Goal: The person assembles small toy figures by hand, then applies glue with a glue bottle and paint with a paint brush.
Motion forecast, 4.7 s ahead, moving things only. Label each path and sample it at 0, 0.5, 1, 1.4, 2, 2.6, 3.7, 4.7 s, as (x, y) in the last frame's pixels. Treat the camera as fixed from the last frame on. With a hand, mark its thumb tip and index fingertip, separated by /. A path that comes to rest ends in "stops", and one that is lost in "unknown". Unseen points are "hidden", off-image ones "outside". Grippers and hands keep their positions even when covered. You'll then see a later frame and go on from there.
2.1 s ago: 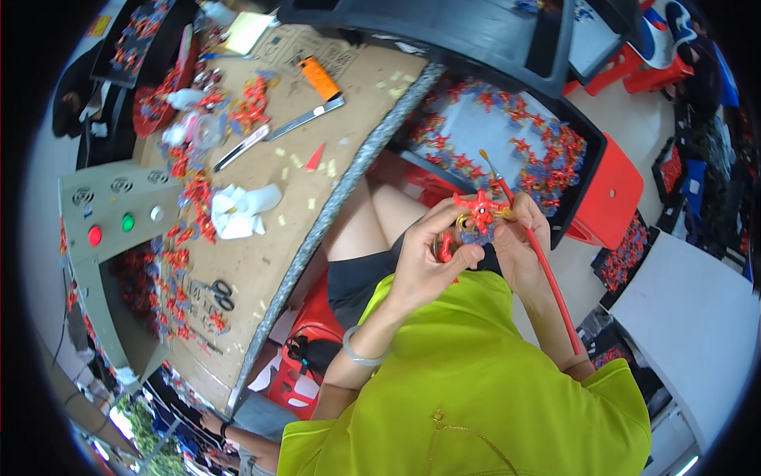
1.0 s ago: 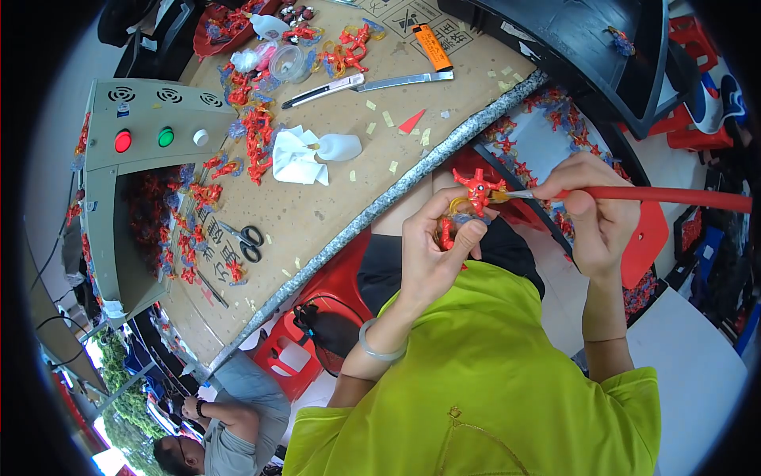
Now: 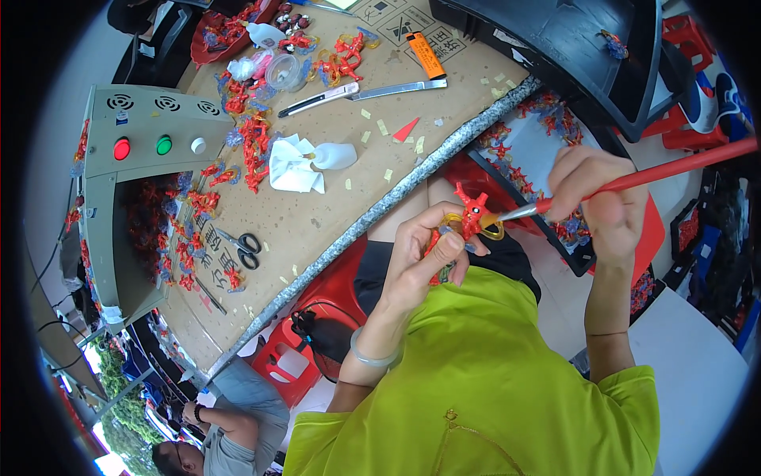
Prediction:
red-handled paint brush: (618, 184) (611, 218) (553, 222) (566, 212) (619, 199) (602, 224) (593, 279) (605, 204)
red toy figure with yellow and blue base: (473, 219) (464, 206) (479, 208) (486, 201) (472, 199) (469, 202) stops
red toy figure with yellow and blue base: (434, 248) (437, 246) (454, 248) (441, 238) (436, 237) (435, 240) (445, 246) (432, 245)
left hand: (458, 235)/(475, 218) (482, 233)/(457, 207) (492, 237)/(466, 200) (485, 232)/(467, 192) (478, 228)/(470, 196) (479, 235)/(465, 206) (472, 229)/(451, 198) (477, 235)/(464, 215)
right hand: (592, 192)/(565, 196) (546, 226)/(544, 220) (497, 210)/(502, 197) (511, 198)/(542, 199) (609, 200)/(569, 173) (524, 214)/(523, 216) (492, 242)/(499, 223) (538, 205)/(528, 213)

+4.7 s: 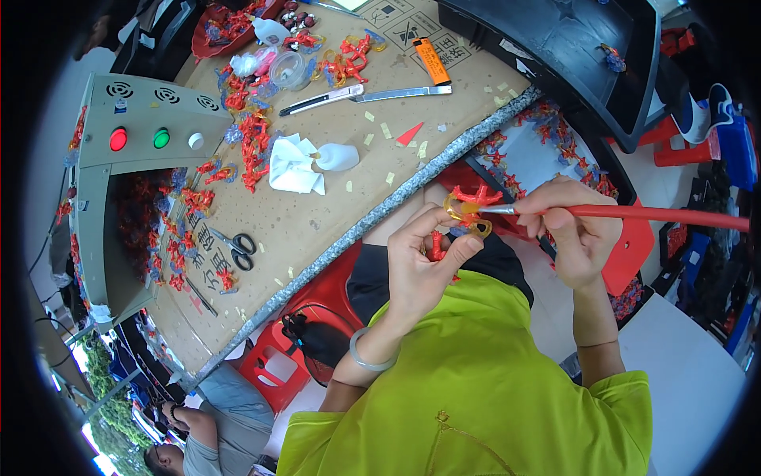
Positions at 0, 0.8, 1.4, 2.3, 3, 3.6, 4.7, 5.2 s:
red-handled paint brush: (606, 211) (556, 232) (563, 222) (587, 281) (593, 259) (605, 254) (622, 232) (599, 257)
red toy figure with yellow and blue base: (471, 207) (468, 214) (476, 213) (454, 204) (444, 207) (441, 205) (434, 212) (527, 235)
red toy figure with yellow and blue base: (435, 248) (430, 252) (432, 276) (428, 251) (421, 253) (421, 254) (416, 257) (453, 267)
left hand: (480, 239)/(467, 219) (456, 232)/(467, 226) (435, 230)/(475, 211) (467, 238)/(443, 201) (459, 239)/(433, 201) (457, 236)/(429, 199) (453, 243)/(426, 208) (496, 256)/(472, 212)
right hand: (544, 210)/(533, 218) (499, 210)/(505, 202) (501, 201)/(525, 201) (526, 272)/(521, 240) (519, 248)/(519, 235) (526, 239)/(528, 229) (563, 224)/(545, 220) (541, 228)/(566, 225)

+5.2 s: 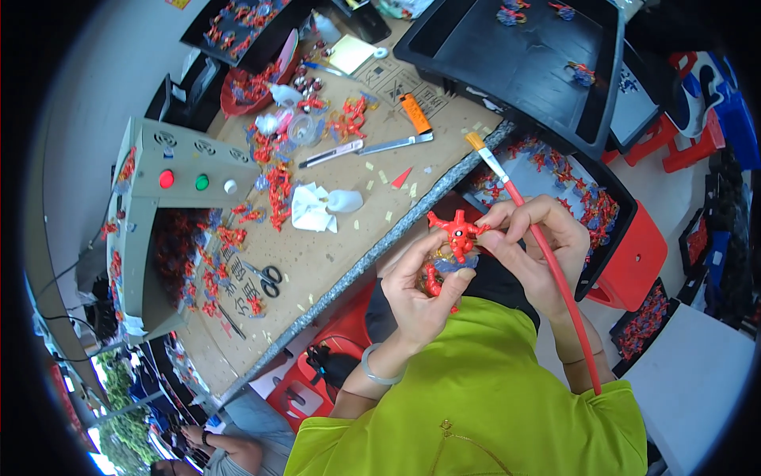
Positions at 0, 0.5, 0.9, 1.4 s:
red-handled paint brush: (549, 256) (616, 240) (647, 243) (645, 197)
red toy figure with yellow and blue base: (458, 239) (575, 205) (540, 21) (562, 40)
red toy figure with yellow and blue base: (432, 281) (487, 247) hidden hidden
left hand: (468, 270)/(445, 235) (528, 239)/(499, 196) (533, 43)/(512, 44) unknown
right hand: (491, 238)/(510, 232) (563, 231)/(593, 226) (634, 207)/(640, 198) (631, 174)/(632, 172)

